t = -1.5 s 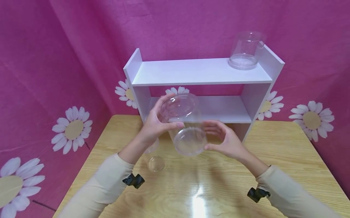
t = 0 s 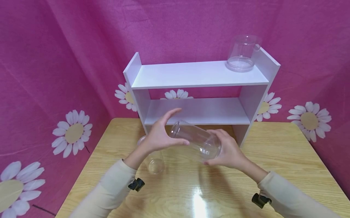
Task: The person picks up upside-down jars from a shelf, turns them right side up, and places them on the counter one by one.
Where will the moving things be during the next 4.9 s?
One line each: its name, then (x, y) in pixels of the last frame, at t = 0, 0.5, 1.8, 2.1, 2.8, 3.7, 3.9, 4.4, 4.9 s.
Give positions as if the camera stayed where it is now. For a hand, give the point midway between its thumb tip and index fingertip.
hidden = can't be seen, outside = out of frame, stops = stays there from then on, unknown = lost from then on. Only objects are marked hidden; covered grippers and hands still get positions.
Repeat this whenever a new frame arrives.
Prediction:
large clear plastic jar: (195, 141) (198, 144) (198, 155) (199, 159) (196, 164) (188, 159) stops
left hand: (187, 124) (204, 146) (195, 154) (195, 158) (193, 160) (187, 157) (187, 156) (187, 155) (187, 146)
right hand: (207, 145) (208, 145) (239, 132) (252, 124) (261, 112) (254, 110) stops

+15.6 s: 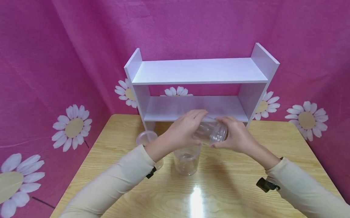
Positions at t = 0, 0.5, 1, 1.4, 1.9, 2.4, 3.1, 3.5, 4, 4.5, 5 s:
short clear plastic jar: (210, 131) (208, 132) (204, 129) (207, 124) (210, 127) (215, 132) (225, 140) (226, 142) (225, 147) (224, 152) (224, 158)
left hand: (206, 127) (204, 133) (202, 128) (204, 126) (207, 129) (195, 126) (158, 113) (144, 106) (139, 101) stops
right hand: (214, 131) (209, 134) (213, 128) (217, 123) (214, 123) (217, 127) (226, 134) (227, 136) (226, 142) (225, 146) (226, 150)

